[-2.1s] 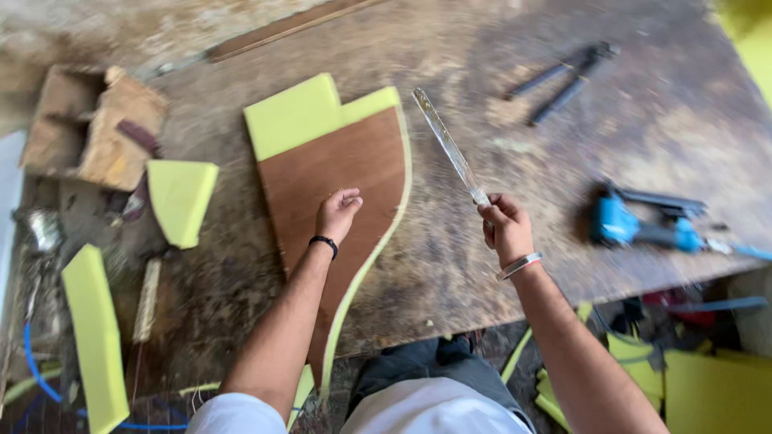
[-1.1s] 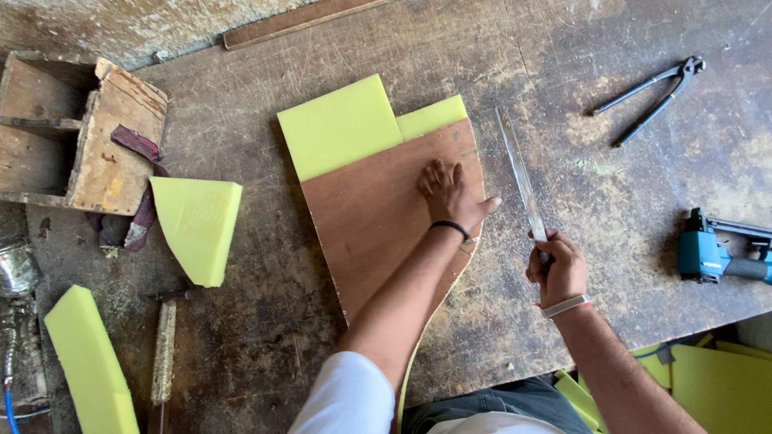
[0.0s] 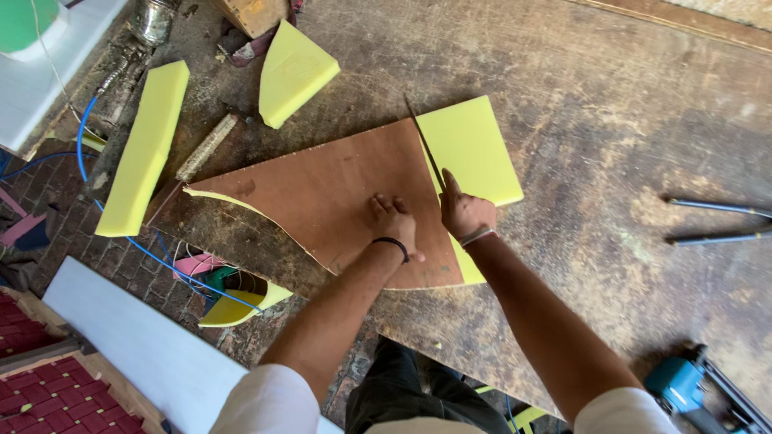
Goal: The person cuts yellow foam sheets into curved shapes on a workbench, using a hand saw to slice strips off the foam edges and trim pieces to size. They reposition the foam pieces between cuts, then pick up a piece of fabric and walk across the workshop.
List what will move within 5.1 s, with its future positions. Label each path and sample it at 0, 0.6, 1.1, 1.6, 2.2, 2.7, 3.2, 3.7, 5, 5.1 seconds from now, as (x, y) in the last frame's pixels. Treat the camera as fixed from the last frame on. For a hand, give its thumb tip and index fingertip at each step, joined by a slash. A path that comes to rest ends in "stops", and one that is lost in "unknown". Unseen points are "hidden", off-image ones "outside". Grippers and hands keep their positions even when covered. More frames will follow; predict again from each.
long metal saw blade: (426, 145) (436, 197) (487, 241) (546, 294) (517, 196) (594, 255) (582, 194) (500, 327) (560, 308) (545, 279)
square yellow foam slab: (473, 151) (466, 156) (466, 156) (470, 156) (179, 79) (183, 134) stops
small yellow foam block: (470, 259) (562, 220) (562, 220) (562, 220) (562, 220) (562, 220) (565, 232) (559, 246) hidden hidden
left hand: (418, 260)/(392, 197) (416, 264)/(392, 201) (414, 255)/(388, 192) (474, 209)/(488, 166) (175, 127)/(173, 133) (491, 227)/(501, 205) (542, 242)/(566, 215) (529, 246)/(564, 221) (420, 267)/(420, 250) (392, 271)/(388, 254)
right hand: (444, 192)/(446, 166) (447, 233)/(441, 203) (523, 383)/(515, 352) (536, 375)/(556, 352) (513, 265)/(530, 243) (552, 308)/(579, 295) (547, 253)/(567, 240) (462, 390)/(485, 373) (528, 376)/(539, 370) (527, 352)/(536, 345)

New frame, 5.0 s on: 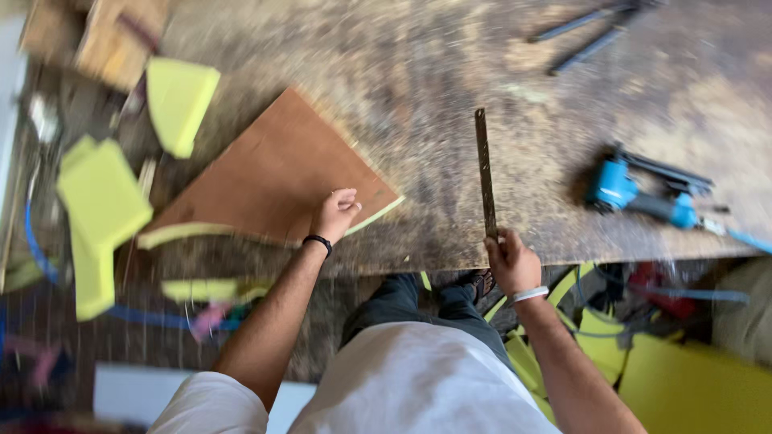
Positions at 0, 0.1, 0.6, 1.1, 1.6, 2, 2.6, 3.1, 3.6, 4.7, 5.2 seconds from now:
long metal saw blade: (486, 172) (462, 154) (418, 139) (524, 183) (611, 339) (546, 378) (550, 335) (579, 285) (590, 269) (469, 268) (494, 250)
curved plywood panel with yellow foam: (280, 175) (280, 175) (274, 169) (192, 138) (363, 236) (382, 240) (386, 247) (401, 264) (402, 259) stops
left hand: (362, 202)/(357, 189) (340, 218)/(333, 207) (279, 194)/(277, 204) (210, 124)/(181, 126) (406, 277)/(428, 266) (401, 289)/(412, 282) (509, 277)/(538, 253) (517, 276)/(544, 263) (518, 277)/(544, 265) (519, 271)/(548, 244) (521, 271)/(549, 229)
right hand: (487, 241)/(496, 233) (476, 222)/(483, 213) (427, 212)/(433, 206) (492, 250)/(497, 247) (527, 378)/(526, 374) (481, 408)/(471, 402) (484, 348)/(477, 342) (519, 298)/(507, 292) (511, 288)/(500, 285) (436, 284)/(426, 282) (435, 286)/(423, 287)

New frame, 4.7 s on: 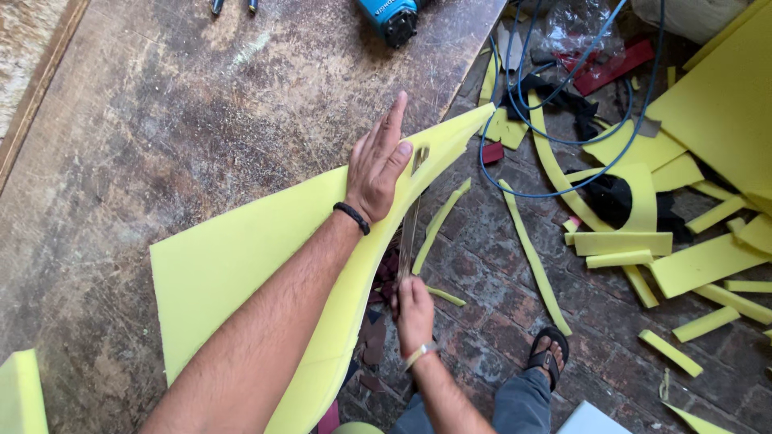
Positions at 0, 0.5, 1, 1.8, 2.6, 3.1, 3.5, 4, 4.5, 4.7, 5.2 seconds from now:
long metal saw blade: (411, 215) (403, 174) (395, 205) (381, 285) (482, 160) (484, 149) (489, 125) (485, 104) (472, 89) (437, 186) (427, 174)
short thin yellow foam strip: hidden hidden (433, 160) (430, 261) (513, 267) stops
left hand: (406, 144)/(397, 94) (401, 140)/(382, 85) (378, 125)/(381, 82) (374, 114)/(387, 77) (418, 159)/(430, 126) (416, 160)/(427, 126) (475, 121)/(467, 109) (475, 107)/(465, 105) (480, 99)/(467, 94) (478, 93)/(466, 89) (393, 154)/(376, 103)
right hand: (406, 263)/(397, 273) (405, 266)/(396, 280) (401, 298)/(391, 313) (391, 351)/(383, 367) (455, 245)/(443, 243) (450, 241)/(437, 243) (461, 218)/(447, 220) (455, 210)/(441, 214) (439, 216)/(425, 224) (420, 257)/(408, 257) (417, 272)/(405, 274)

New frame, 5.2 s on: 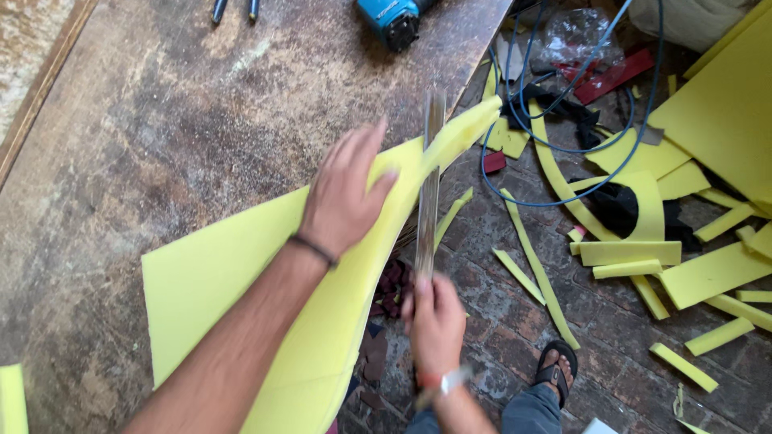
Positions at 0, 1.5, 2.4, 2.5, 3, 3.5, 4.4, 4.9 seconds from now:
long metal saw blade: (431, 181) (379, 320) (349, 352) (356, 372) (361, 348) (350, 331) (319, 356) (452, 352)
curved plywood panel with yellow foam: (277, 277) (281, 284) (257, 301) (260, 296) (257, 262) (261, 290) (268, 295) (257, 286)
curved yellow foam strip: hidden hidden hidden hidden (357, 313) (357, 313) (357, 313) (454, 416)
left hand: (396, 159)/(379, 107) (371, 199)/(340, 146) (311, 359)/(303, 315) (312, 347)/(305, 305) (323, 295)/(307, 253) (298, 345)/(307, 296) (296, 352)/(307, 294) (283, 373)/(288, 310)
right hand: (421, 282)/(409, 284) (385, 404)/(377, 415) outside outside (373, 430)/outside outside outside outside

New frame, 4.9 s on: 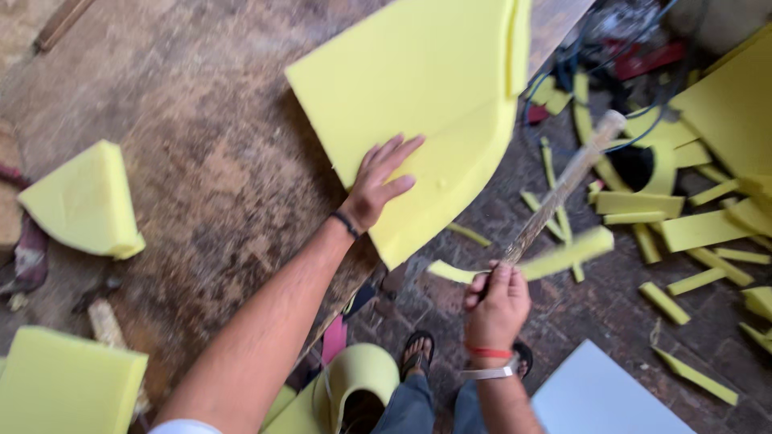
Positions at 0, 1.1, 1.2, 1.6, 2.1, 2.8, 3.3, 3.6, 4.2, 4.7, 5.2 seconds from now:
long metal saw blade: (564, 187) (648, 190) (637, 188) (568, 112) (549, 103) (502, 167) (473, 223) (472, 202) (433, 248) (579, 155) (580, 158)
curved plywood panel with yellow foam: (410, 102) (431, 169) (409, 144) (424, 126) (425, 127) (428, 122) (420, 117) (416, 120) (410, 120) (419, 120) (383, 139)
curved yellow foam strip: (531, 265) (568, 247) stops
straight yellow foam strip: hidden hidden hidden hidden hidden hidden hidden (480, 176) (481, 192) hidden hidden
left hand: (414, 186)/(418, 141) (537, 210)/(544, 150) (537, 174)/(532, 114) (518, 118)/(508, 69) (504, 122)/(499, 76) (499, 109)/(501, 71) (489, 85)/(494, 63) (488, 81)/(493, 61) (489, 80)/(495, 56) (425, 258)/(468, 173) (493, 180)/(453, 115)
right hand: (494, 272)/(481, 273) (603, 259)/(587, 255) (593, 260)/(576, 256) (553, 185)/(537, 187) (528, 171)/(513, 175) (495, 230)/(484, 238) (464, 287)/(452, 295) (453, 282)/(441, 292) (424, 332)/(410, 335) (552, 231)/(535, 229) (552, 234)/(533, 232)

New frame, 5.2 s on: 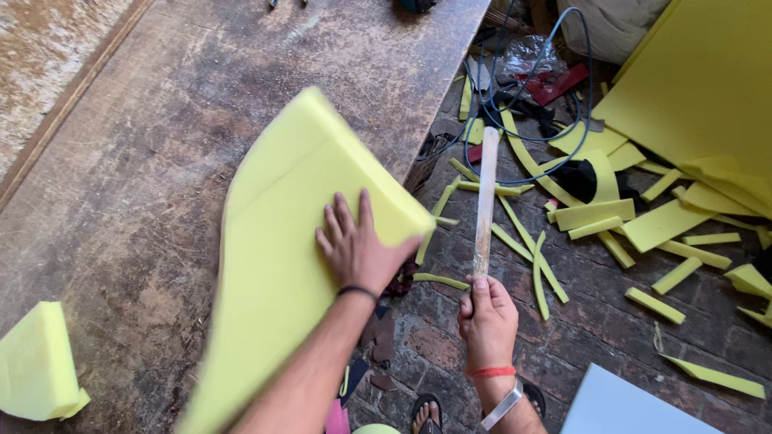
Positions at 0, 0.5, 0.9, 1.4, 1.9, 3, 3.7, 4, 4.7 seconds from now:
long metal saw blade: (486, 201) (464, 208) (440, 119) (426, 130) (411, 131) (395, 303) (381, 272) (379, 329) (390, 392)
curved plywood panel with yellow foam: (302, 229) (339, 199) (343, 168) (342, 170) (341, 166) (351, 178) (349, 208) (350, 201) (351, 183)
left hand: (415, 240)/(364, 190) (407, 180)/(387, 135) (404, 159)/(388, 113) (402, 166)/(385, 120) (398, 157)/(383, 117) (382, 117)/(378, 115) (348, 201)/(340, 162) (404, 237)/(383, 173) (416, 261)/(402, 191)
right hand: (483, 278)/(466, 280) (469, 283)/(454, 286) (447, 186)/(435, 191) (428, 192)/(418, 198) (422, 208)/(412, 218) (404, 373)/(394, 377) (388, 380)/(379, 390) outside outside

